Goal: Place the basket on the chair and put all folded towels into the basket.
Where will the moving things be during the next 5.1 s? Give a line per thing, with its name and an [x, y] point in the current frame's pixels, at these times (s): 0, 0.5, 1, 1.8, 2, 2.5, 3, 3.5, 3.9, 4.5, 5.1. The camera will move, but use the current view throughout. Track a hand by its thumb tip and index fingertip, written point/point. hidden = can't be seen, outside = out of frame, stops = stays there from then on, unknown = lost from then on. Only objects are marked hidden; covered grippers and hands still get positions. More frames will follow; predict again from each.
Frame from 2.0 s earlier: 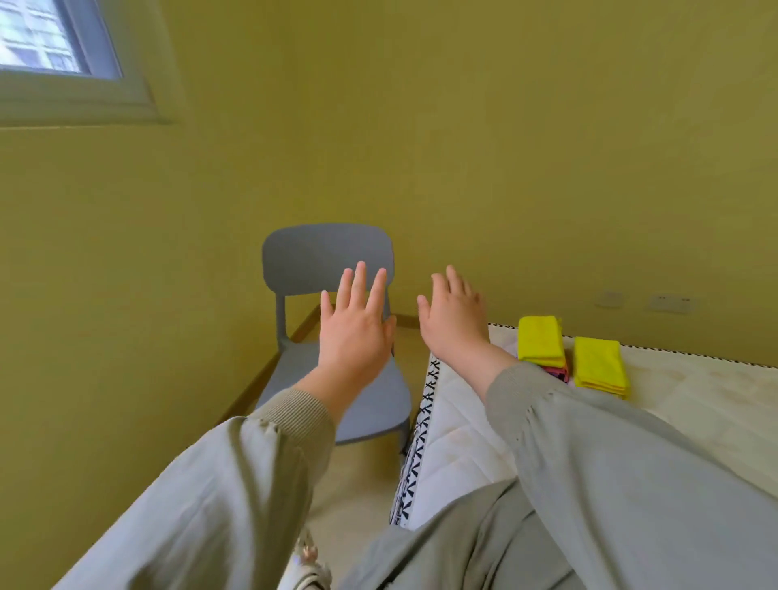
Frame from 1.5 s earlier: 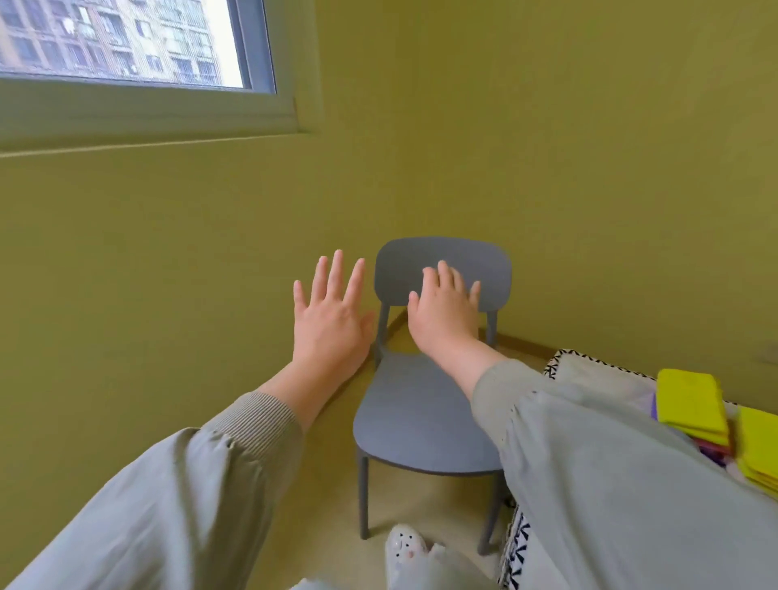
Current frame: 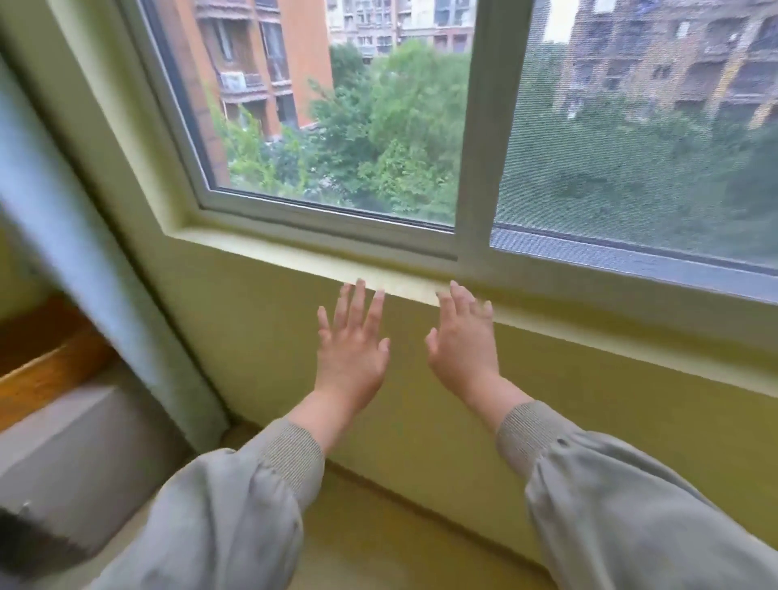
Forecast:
wicker basket: [43, 359] [43, 359] [43, 359] [6, 375] [19, 381] [59, 404] [66, 408] [82, 428] [149, 428] [330, 510] outside
left hand: [386, 336]/[376, 284] [56, 362]/[25, 318] outside outside outside [1, 400]/[20, 400] outside outside [18, 435]/[20, 439] [240, 449]/[235, 455] [467, 537]/[462, 533]
right hand: [434, 330]/[441, 289] [131, 333]/[133, 292] [53, 320]/[48, 297] outside/[10, 328] [0, 354]/[23, 348] [38, 383]/[47, 387] [46, 385]/[47, 387] [68, 375]/[71, 367] [140, 374]/[148, 367] [349, 522]/[354, 524] outside

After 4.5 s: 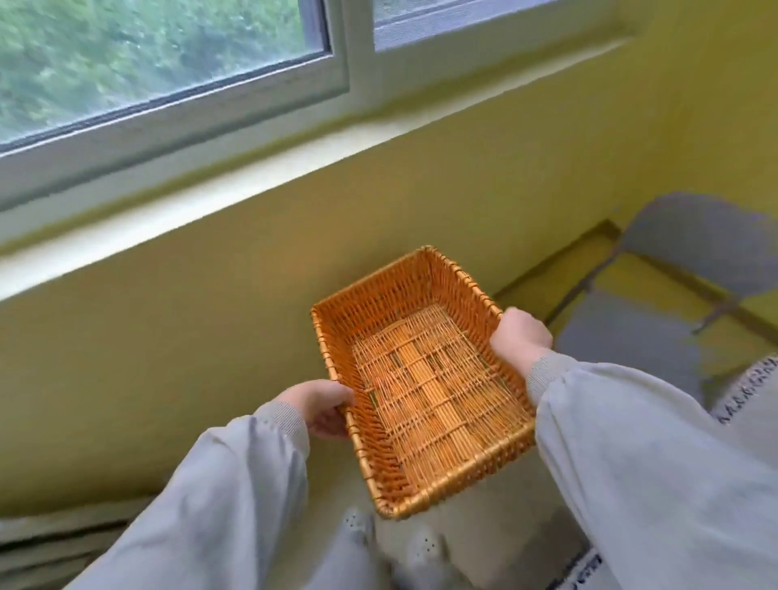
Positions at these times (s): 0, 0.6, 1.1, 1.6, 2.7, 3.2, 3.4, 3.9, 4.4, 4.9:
wicker basket: [425, 380] [607, 317] [726, 329] [717, 325] [713, 313] [701, 323] [703, 324] [699, 339] [714, 358] [720, 360]
left hand: [353, 407]/[353, 418] [542, 273]/[535, 276] [681, 265]/[675, 272] [629, 292]/[607, 263] [632, 322]/[632, 305] [639, 350]/[638, 354] [646, 352]/[643, 353] [648, 353]/[650, 352] [730, 414]/[757, 396] outside
right hand: [507, 327]/[503, 329] [703, 356]/[699, 361] outside [740, 379]/[739, 385] [699, 356]/[692, 362] [696, 376]/[680, 377] [692, 377]/[681, 382] [685, 372]/[677, 369] outside outside

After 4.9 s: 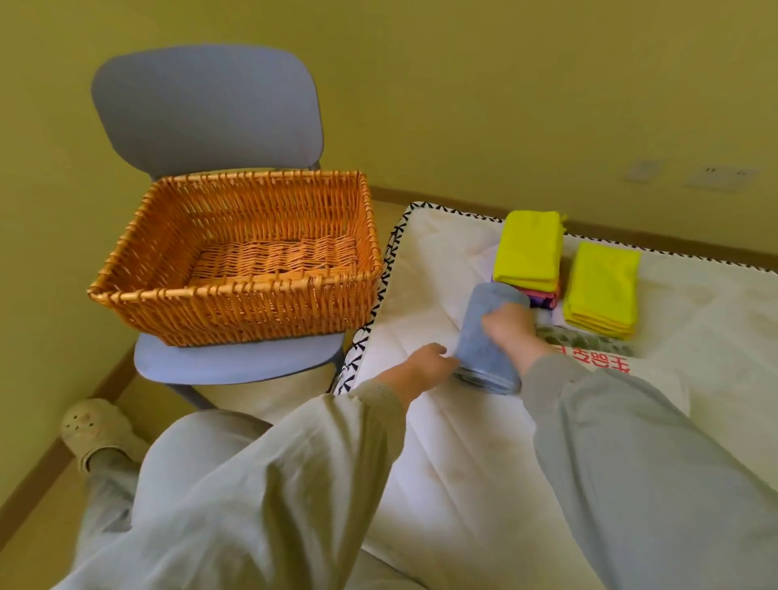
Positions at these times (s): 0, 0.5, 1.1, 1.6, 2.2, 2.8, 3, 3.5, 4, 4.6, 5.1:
blue towel: [489, 338] [462, 338] [435, 352] [454, 360] [458, 366] [391, 262] [341, 240] [109, 194] [94, 214] [99, 208] [118, 215]
white towel with red lettering: [626, 371] [626, 371] [626, 371] [563, 375] [551, 389] [476, 308] [430, 263] [275, 165] [230, 302] [237, 310] [184, 287]
left hand: [458, 361]/[443, 350] [461, 348]/[446, 350] [441, 361]/[434, 362] [459, 372]/[450, 361] [463, 377]/[456, 362] [396, 275]/[385, 260] [350, 248]/[337, 233] [122, 202]/[109, 191] [109, 221]/[116, 221] [122, 223]/[116, 210] [143, 229]/[138, 213]
right hand: [493, 319]/[500, 318] [470, 331]/[474, 334] [440, 343]/[440, 343] [561, 349]/[554, 343] [569, 400]/[563, 380] [459, 277]/[465, 281] [422, 226]/[425, 233] [250, 132]/[257, 119] [186, 304]/[199, 296] [193, 301]/[206, 298] [119, 186]/[142, 201]

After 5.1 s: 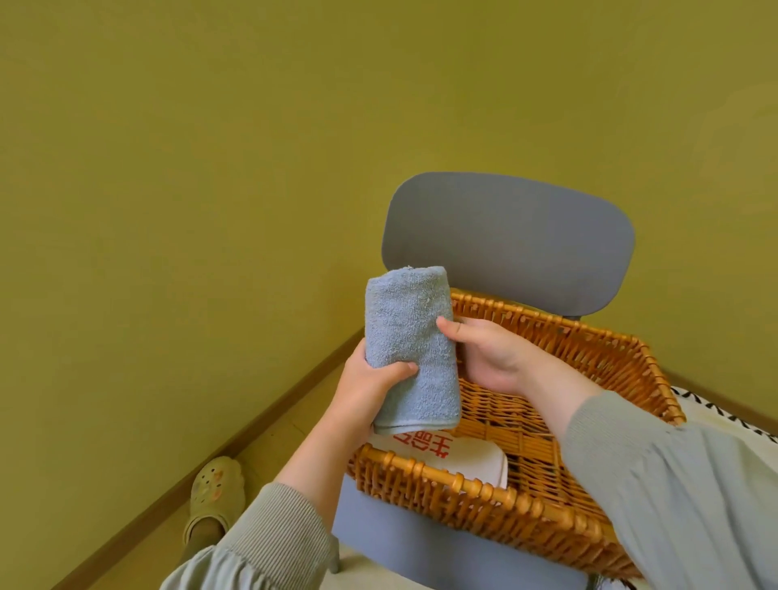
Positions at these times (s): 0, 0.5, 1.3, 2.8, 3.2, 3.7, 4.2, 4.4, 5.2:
blue towel: [412, 349] [483, 367] [441, 404] [457, 414] stops
white towel with red lettering: [440, 454] [458, 457] [462, 446] stops
left hand: [419, 365]/[406, 334] [424, 436]/[408, 430] [403, 422]/[405, 382] [480, 396]/[468, 367] [712, 512]/[702, 462] outside outside outside outside
right hand: [428, 318]/[411, 321] [475, 347]/[466, 337] [418, 385]/[425, 374] [535, 399]/[535, 385] [762, 497]/[736, 483] outside outside outside outside

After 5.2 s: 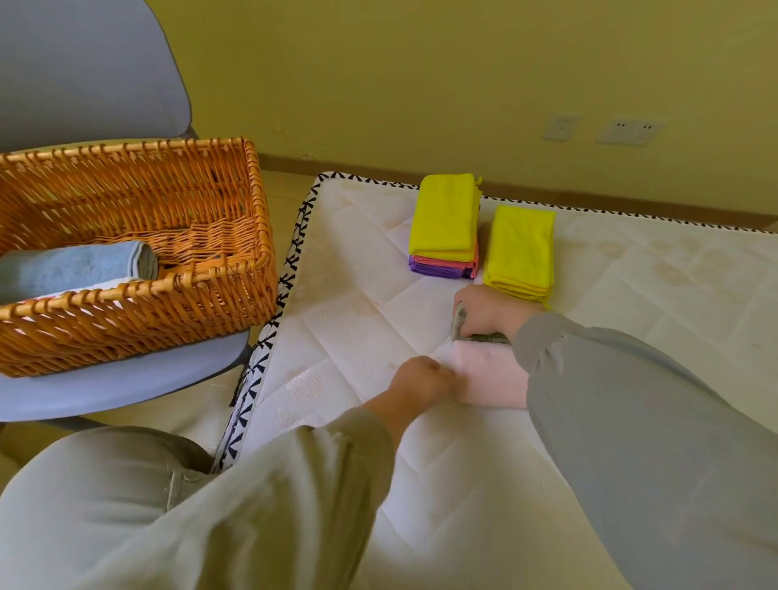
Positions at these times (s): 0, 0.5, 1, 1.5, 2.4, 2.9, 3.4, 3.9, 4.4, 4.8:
green leaf-patterned towel: [492, 322] [489, 325] [434, 317] [362, 362] [359, 363] [359, 355] [363, 361] [328, 257] [163, 192] [11, 146]
pink towel: [492, 375] [490, 378] [344, 368] [313, 389] [320, 396] [332, 400] [334, 396] [293, 292] [128, 242] outside
left hand: [449, 374]/[444, 377] [454, 375]/[452, 378] [329, 320]/[332, 333] [319, 336]/[346, 342] [333, 344]/[348, 349] [329, 342]/[343, 345] [339, 342]/[345, 345] [294, 243]/[296, 237] [112, 196]/[73, 176] outside
right hand: [464, 334]/[459, 320] [460, 332]/[460, 323] [399, 286]/[408, 282] [334, 330]/[337, 327] [321, 300]/[347, 326] [358, 349]/[349, 355] [356, 351]/[372, 353] [343, 282]/[339, 274] [209, 216]/[208, 211] [74, 152]/[68, 132]

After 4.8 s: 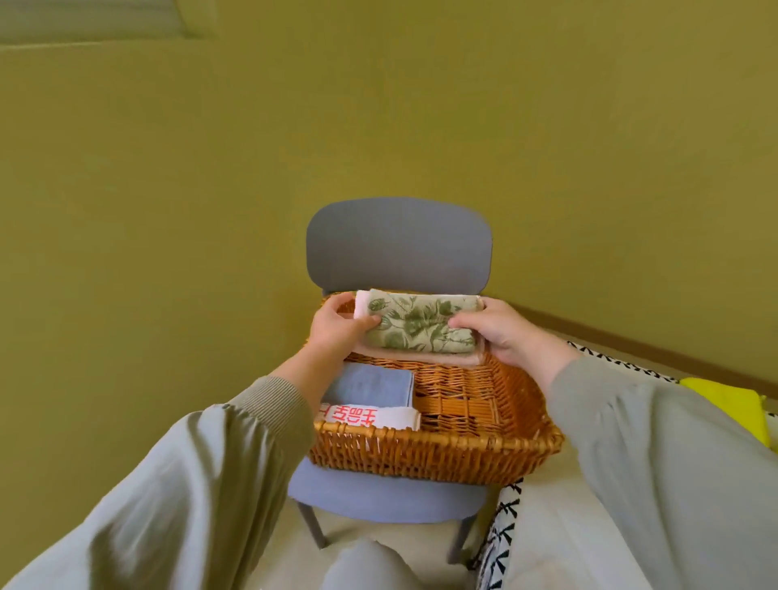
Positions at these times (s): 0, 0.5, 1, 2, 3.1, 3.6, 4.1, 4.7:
green leaf-patterned towel: [422, 322] [391, 341] [389, 354] [377, 357] [359, 343] stops
pink towel: [416, 354] [388, 316] [373, 325] [345, 342] [405, 357] stops
stack of yellow, pink and purple cloths: [727, 406] [727, 406] [727, 406] [727, 406] [727, 406] [727, 406] [727, 406] [697, 433]
left hand: [380, 317]/[355, 296] [348, 331]/[351, 312] [356, 338]/[368, 320] [351, 351]/[355, 339] [509, 403]/[511, 363] [624, 458]/[628, 419] [685, 421]/[666, 412] [710, 432]/[670, 433]
right hand: [447, 328]/[445, 313] [409, 337]/[419, 326] [401, 345]/[404, 347] [383, 352]/[387, 348] [550, 396]/[552, 373] [691, 449]/[697, 430] outside [749, 492]/outside

